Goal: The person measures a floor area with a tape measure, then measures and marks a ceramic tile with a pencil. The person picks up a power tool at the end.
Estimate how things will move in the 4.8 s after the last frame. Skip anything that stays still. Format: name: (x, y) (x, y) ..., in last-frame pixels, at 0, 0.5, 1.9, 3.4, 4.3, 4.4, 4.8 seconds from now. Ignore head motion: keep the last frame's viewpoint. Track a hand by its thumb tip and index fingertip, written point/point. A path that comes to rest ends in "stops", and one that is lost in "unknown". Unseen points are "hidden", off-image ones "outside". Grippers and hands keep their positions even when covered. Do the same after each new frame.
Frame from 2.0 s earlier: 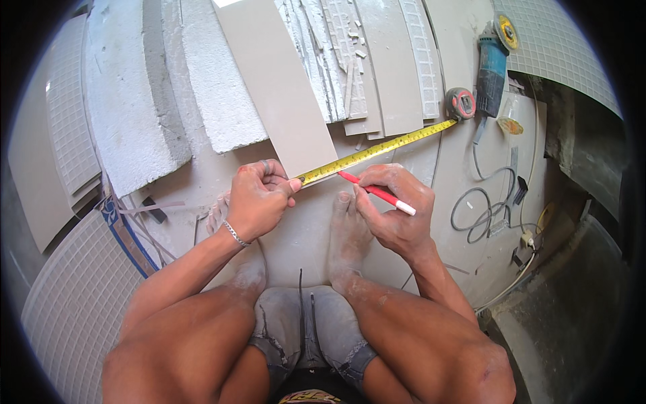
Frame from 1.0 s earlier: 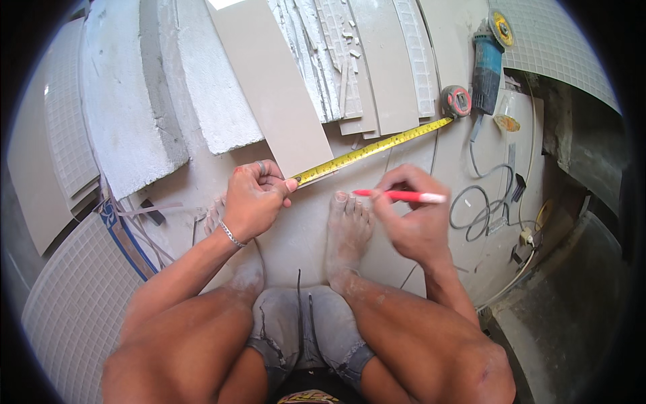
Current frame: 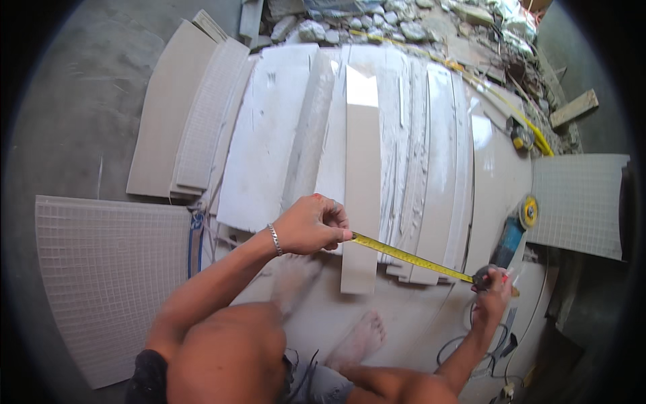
red tape measure with yellow blade: (487, 278) (488, 88) (449, 58) (440, 54) stops
red pencil with white end: (506, 278) (502, 93) (464, 77) (411, 79) (399, 86) stops
left hand: (348, 233)/(340, 234) (353, 73)/(350, 78) (353, 84)/(349, 84) stops
right hand: (496, 266)/(498, 265) (491, 81)/(492, 84) (448, 68)/(441, 78) (408, 69)/(402, 76) (384, 83)/(387, 80) stops

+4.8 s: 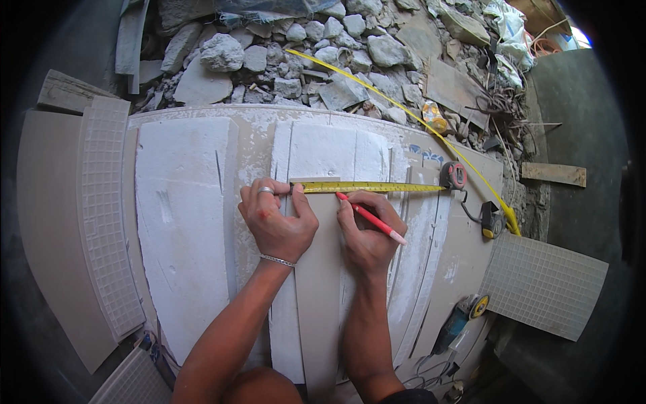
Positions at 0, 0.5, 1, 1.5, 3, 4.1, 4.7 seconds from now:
red tape measure with yellow blade: (453, 176) (454, 176) (451, 174) (466, 199) (443, 203) stops
red pencil with white end: (371, 218) (391, 221) (436, 198) (449, 221) (353, 397) (330, 395) (332, 397)
narrow beige tile strip: (408, 276) (408, 276) (408, 276) (408, 276) (327, 293) (317, 283) (320, 282)
left hand: (296, 190)/(287, 194) (297, 188)/(287, 193) (294, 173)/(287, 166) (382, 305)/(377, 306) (346, 296)/(335, 292) (318, 262)/(291, 258) (322, 165)/(324, 148)
right hand: (347, 205)/(353, 200) (365, 210)/(373, 205) (411, 191)/(403, 198) (434, 219)/(426, 228) (332, 400)/(332, 392) (311, 393)/(327, 392) (316, 391)/(332, 390)

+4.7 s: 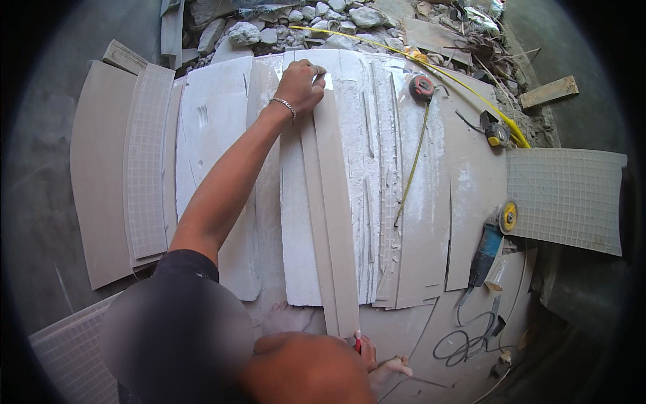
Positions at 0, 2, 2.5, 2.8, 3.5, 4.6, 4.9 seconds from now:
red pencil with white end: (358, 344) (351, 348) (345, 346) (344, 347) (356, 343) (361, 339) (386, 343)
narrow beige tile strip: (337, 197) (331, 224) (331, 221) (330, 222) (331, 222) (333, 207) (336, 206)
left hand: (321, 80)/(322, 72) (312, 69)/(315, 62) (304, 60)/(305, 51) (302, 58)/(303, 49) (305, 61)/(308, 52) (329, 239)/(329, 176) (329, 240)/(327, 178)
right hand: (340, 338)/(358, 334) (335, 340)/(353, 338) (331, 338)/(350, 337) (332, 338)/(352, 337) (341, 337)/(354, 331) (345, 336)/(353, 331) (374, 333)/(375, 330)

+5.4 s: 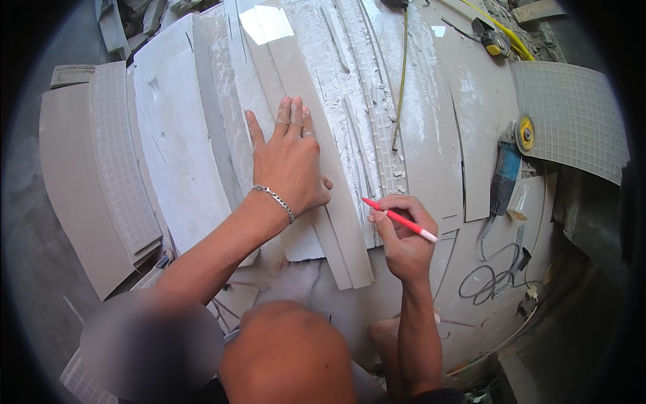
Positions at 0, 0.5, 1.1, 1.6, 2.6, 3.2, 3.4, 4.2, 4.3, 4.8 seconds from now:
red pencil with white end: (400, 219) (374, 181) (375, 193) (333, 59) outside outside outside (395, 303) (402, 291) (389, 279)
narrow beige tile strip: (319, 139) (318, 137) (318, 135) (314, 130) (312, 118) (311, 122) (312, 123) (318, 150) (320, 151) (319, 158)
left hand: (315, 183)/(298, 110) (319, 184)/(299, 112) (319, 184)/(301, 112) (321, 185)/(303, 114) (315, 172)/(308, 123) (316, 175)/(309, 126) (321, 186)/(304, 120) (309, 171)/(297, 108) stops
right hand: (380, 212)/(382, 205) (358, 190)/(359, 186) (360, 198)/(365, 197) (313, 66)/(322, 64) outside (288, 5)/(292, 5) outside (385, 299)/(387, 295) (392, 291)/(394, 286) (379, 276)/(381, 273)

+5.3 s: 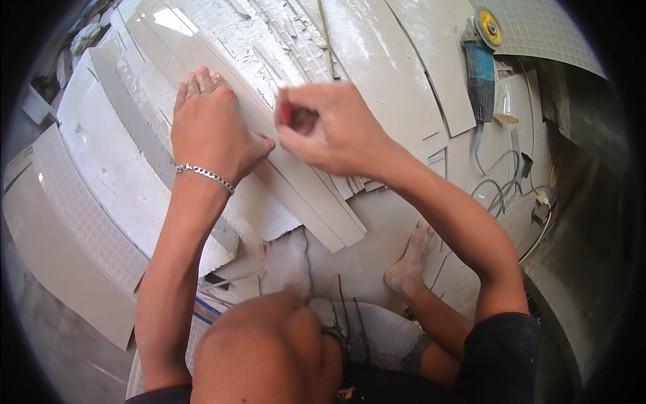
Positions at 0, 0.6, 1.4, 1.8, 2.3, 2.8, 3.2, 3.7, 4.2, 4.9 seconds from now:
red pencil with white end: (286, 109) (400, 233) outside outside outside outside (355, 193) (348, 227) (336, 212) (430, 155)
wide beige ceramic tile plank: (242, 136) (242, 136) (242, 136) (242, 136) (242, 136) (242, 136) (242, 136) (242, 136) (242, 136) (261, 99)
narrow beige tile strip: (258, 121) (258, 124) (191, 81) (186, 77) (192, 77) (219, 83) (250, 108) (270, 138) (238, 119) (284, 19)
left hand: (251, 132)/(208, 77) (253, 137)/(210, 76) (257, 132)/(235, 89) (266, 140)/(232, 85) (253, 133)/(244, 104) (258, 138)/(219, 81) (258, 140)/(211, 78) (253, 129)/(212, 80) (304, 249)/(291, 244) (332, 232)/(332, 217)
right hand: (288, 130)/(295, 127) (385, 235)/(385, 233) outside outside (175, 2)/outside (189, 15)/(202, 8) (342, 190)/(349, 191) (355, 235)/(368, 220) (330, 221)/(345, 204) (399, 172)/(424, 163)

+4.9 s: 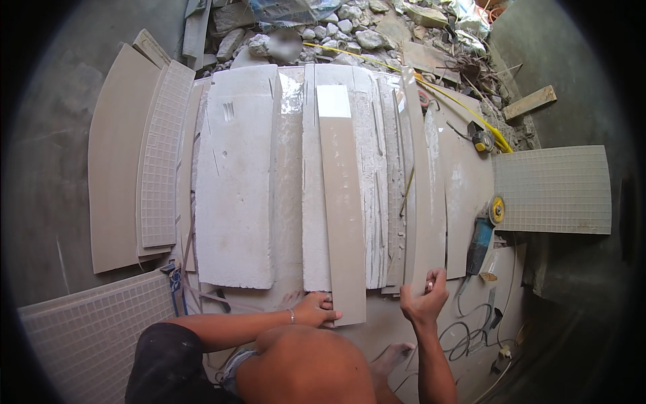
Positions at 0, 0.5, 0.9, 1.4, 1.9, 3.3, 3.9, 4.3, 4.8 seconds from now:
red pencil with white end: (430, 284) (425, 261) (417, 259) (435, 232) (421, 320) stops
wide beige ceramic tile plank: (342, 202) (330, 195) (337, 206) (326, 187) (332, 183) (342, 200) stops
narrow beige tile strip: (421, 182) (419, 179) (416, 186) (434, 198) stops
teal angle grinder with yellow disc: (483, 234) (483, 234) (483, 234) (483, 234) (483, 233) (392, 158) (387, 166) (335, 142) (315, 119)
left hand: (341, 314)/(342, 306) (319, 318)/(323, 306) (317, 332)/(326, 311) (315, 298)/(311, 285) (323, 280)/(307, 262) (400, 265)/(390, 234) (385, 247)/(365, 225) (359, 234)/(344, 211) (326, 218)/(329, 185)
right hand: (412, 282)/(428, 281) (409, 259)/(424, 256) (407, 257)/(421, 254) (430, 232)/(432, 231) (466, 260)/(487, 256) (371, 215)/(385, 198) (375, 189)/(377, 192) (322, 174)/(331, 190) (296, 162)/(323, 145)

